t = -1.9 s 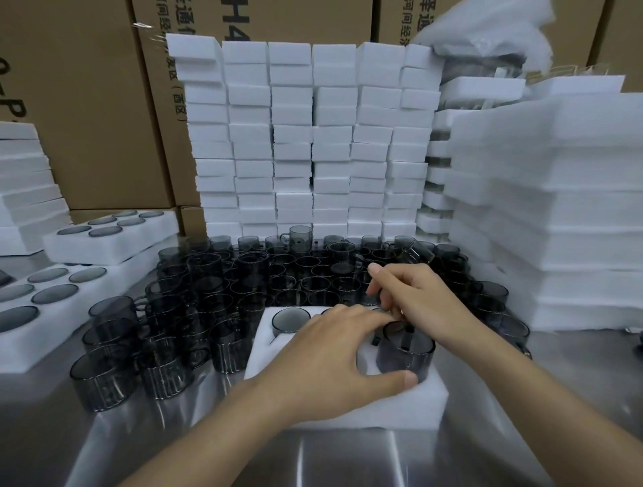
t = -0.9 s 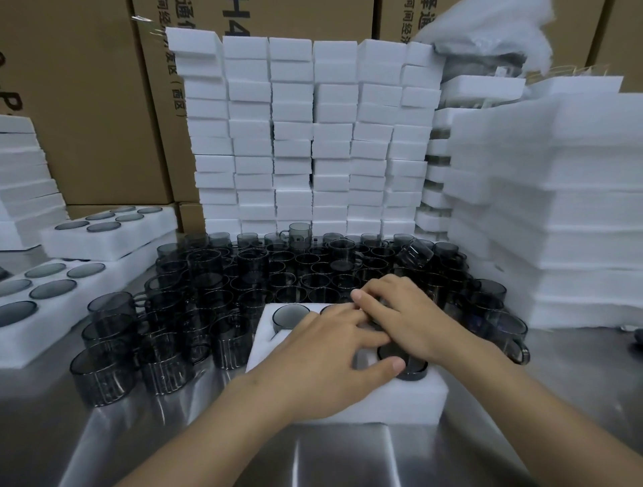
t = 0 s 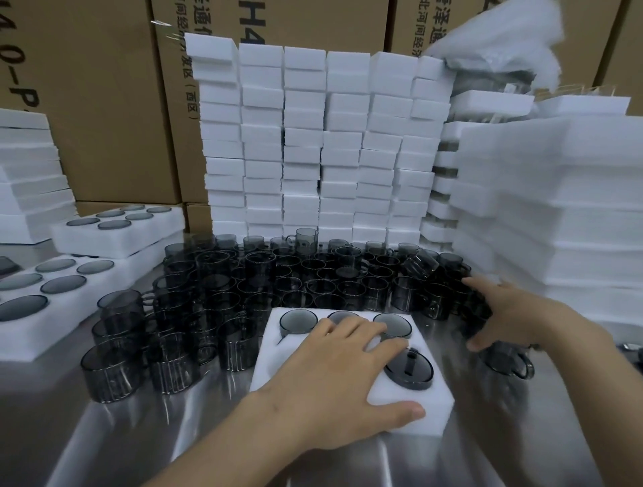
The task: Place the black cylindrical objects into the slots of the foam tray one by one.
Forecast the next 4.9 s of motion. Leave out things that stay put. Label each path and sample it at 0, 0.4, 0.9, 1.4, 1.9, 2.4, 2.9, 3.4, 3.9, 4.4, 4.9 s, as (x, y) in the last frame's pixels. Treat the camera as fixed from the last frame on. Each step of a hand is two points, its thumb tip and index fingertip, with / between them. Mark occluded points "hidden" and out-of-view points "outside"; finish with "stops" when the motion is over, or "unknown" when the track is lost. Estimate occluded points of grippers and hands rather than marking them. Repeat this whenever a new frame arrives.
smoky black glass mug: (504, 353) (482, 323) (375, 296) (335, 268) (340, 266) (337, 256) (337, 251) (337, 252) (342, 272) (368, 266) (357, 277)
left hand: (420, 404)/(410, 333) (426, 384)/(411, 321) (364, 333)/(373, 265) (352, 291)/(319, 248) (342, 287)/(320, 241) (355, 273)/(313, 230) (298, 240)/(314, 225) (305, 242)/(316, 218) (317, 237)/(328, 234) (308, 248)/(329, 244) (357, 260)/(367, 252)
right hand: (470, 349)/(463, 276) (454, 313)/(446, 245) (351, 308)/(354, 246) (337, 293)/(350, 248) (346, 288)/(358, 227) (374, 269)/(369, 214) (360, 270)/(353, 239) (356, 271)/(351, 246) (335, 296)/(352, 248) (350, 286)/(368, 241) (340, 302)/(360, 241)

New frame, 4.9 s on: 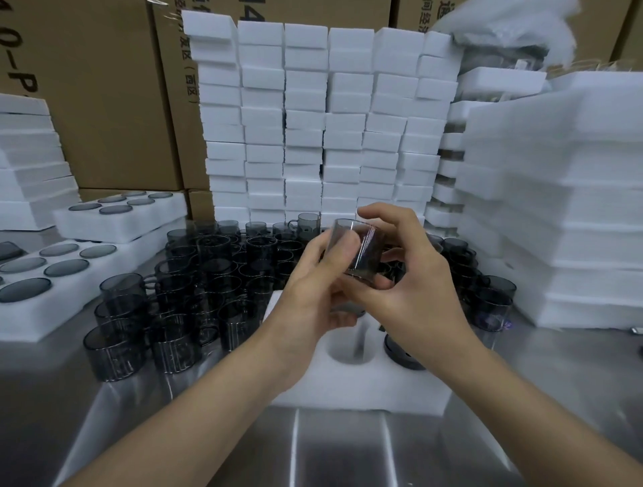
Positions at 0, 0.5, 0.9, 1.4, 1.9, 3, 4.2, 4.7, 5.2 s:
smoky black glass mug: (355, 251) (340, 265) (365, 316) (355, 336) (354, 337) (355, 339) (351, 343) stops
left hand: (356, 237)/(368, 232) (343, 242)/(356, 251) (386, 294)/(372, 294) (372, 323)/(368, 310) (366, 333)/(373, 294) (365, 342)/(368, 319) (337, 292)/(339, 303) (333, 277)/(343, 236) (351, 289)/(346, 233)
right hand: (340, 282)/(360, 219) (357, 262)/(355, 232) (399, 225)/(378, 226) (403, 222)/(387, 229) (422, 236)/(414, 243) (435, 246)/(431, 258) (436, 270)/(424, 231) (352, 273)/(349, 245) (341, 280)/(356, 245)

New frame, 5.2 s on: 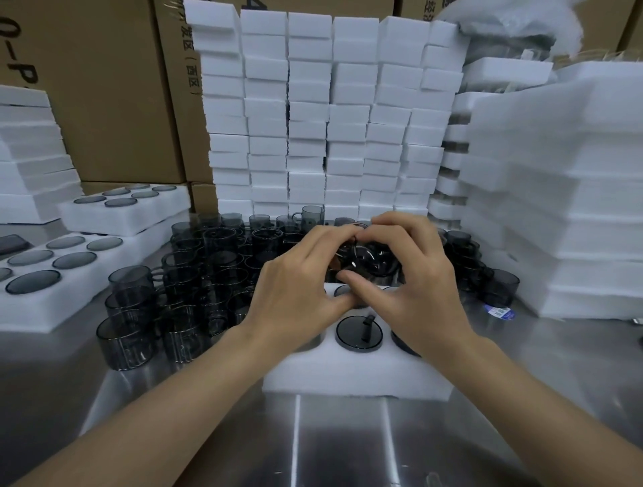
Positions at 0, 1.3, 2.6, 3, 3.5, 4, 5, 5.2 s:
smoky black glass mug: (366, 258) (352, 247) (337, 251) (339, 239) (339, 243) (307, 321) stops
left hand: (359, 280)/(354, 225) (344, 273)/(346, 214) (307, 220)/(341, 248) (325, 224)/(342, 239) (340, 237)/(342, 219) (320, 336)/(310, 313) (328, 333)/(331, 309) (324, 327)/(332, 307)
right hand: (349, 271)/(364, 237) (358, 276)/(375, 209) (366, 257)/(358, 237) (370, 248)/(365, 241) (360, 266)/(365, 225) (354, 274)/(353, 239) (350, 279)/(345, 261) (350, 280)/(345, 263)

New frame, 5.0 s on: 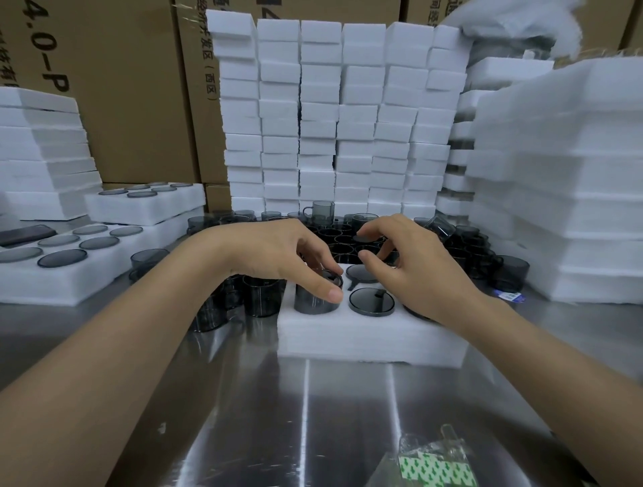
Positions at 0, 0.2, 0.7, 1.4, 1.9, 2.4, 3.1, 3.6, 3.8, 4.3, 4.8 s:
left hand: (342, 295)/(343, 279) (338, 289)/(345, 277) (310, 298)/(326, 274) (317, 307)/(329, 289) (319, 306)/(329, 284) (316, 308)/(323, 289) (285, 229)/(280, 229) (275, 272)/(264, 270) (273, 280)/(262, 276) (273, 261)/(267, 263) (306, 250)/(308, 255)
right hand: (361, 252)/(357, 236) (362, 253)/(357, 238) (324, 287)/(330, 277) (324, 304)/(338, 293) (324, 302)/(340, 295) (325, 301)/(339, 293) (341, 280)/(359, 289) (339, 283)/(356, 290) (340, 283)/(354, 289) (339, 283)/(353, 288) (368, 287)/(348, 276)

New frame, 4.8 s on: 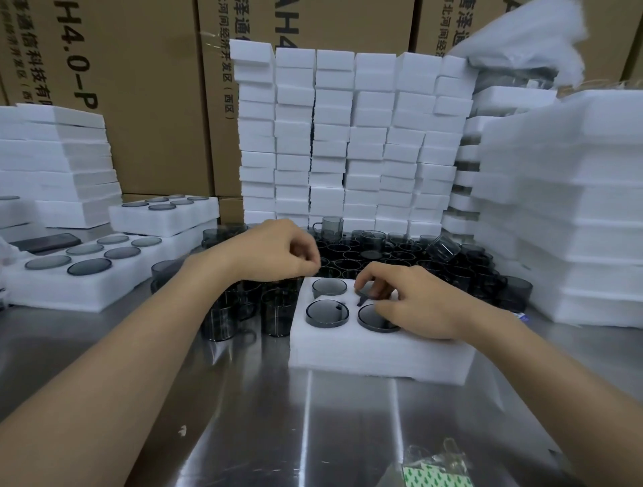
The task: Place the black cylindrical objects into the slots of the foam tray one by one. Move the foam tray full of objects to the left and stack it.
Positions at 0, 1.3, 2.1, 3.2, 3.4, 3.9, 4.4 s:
smoky black glass mug: hidden (477, 314) (172, 197) hidden hidden hidden hidden
smoky black glass mug: (379, 317) (422, 279) (134, 195) hidden hidden hidden hidden
smoky black glass mug: (327, 313) (368, 253) (94, 197) (77, 216) (62, 215) (88, 215) (86, 214)
white foam tray with mugs: (381, 329) (415, 294) (105, 211) (75, 231) (62, 231) (81, 230) (80, 230)
left hand: (317, 266)/(319, 271) (370, 243)/(379, 232) (80, 185)/(20, 192) (49, 207)/outside (32, 207)/outside (62, 205)/outside (55, 207)/outside
right hand: (375, 303)/(356, 291) (408, 277)/(385, 232) (409, 258)/(405, 254) (394, 283)/(389, 284) (394, 283)/(390, 285) stops

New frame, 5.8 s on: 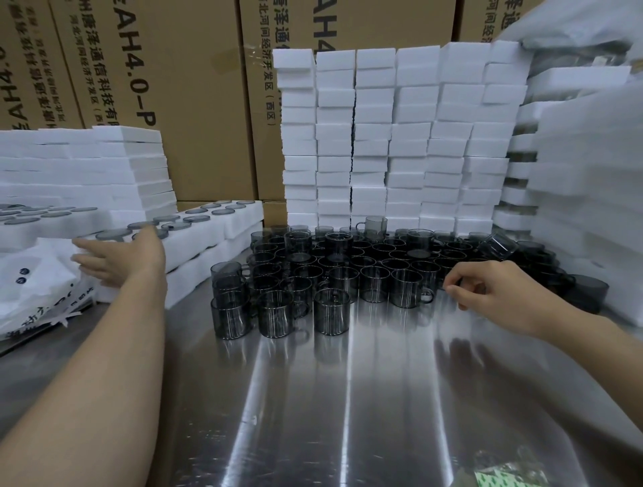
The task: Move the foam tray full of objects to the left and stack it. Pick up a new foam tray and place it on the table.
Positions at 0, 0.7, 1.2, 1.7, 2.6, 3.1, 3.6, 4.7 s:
empty white foam tray: hidden hidden hidden hidden outside (483, 292) (464, 345) (464, 345)
left hand: (145, 233)/(81, 244) (131, 251)/(87, 238) (141, 231)/(93, 201) (445, 327)/(454, 306) (452, 341)/(459, 322) unknown
right hand: (447, 288)/(446, 294) (445, 291)/(445, 299) (445, 292)/(445, 299) (452, 296)/(450, 302) outside (362, 341)/(355, 288) (456, 198)/(447, 202) (463, 280)/(469, 297)

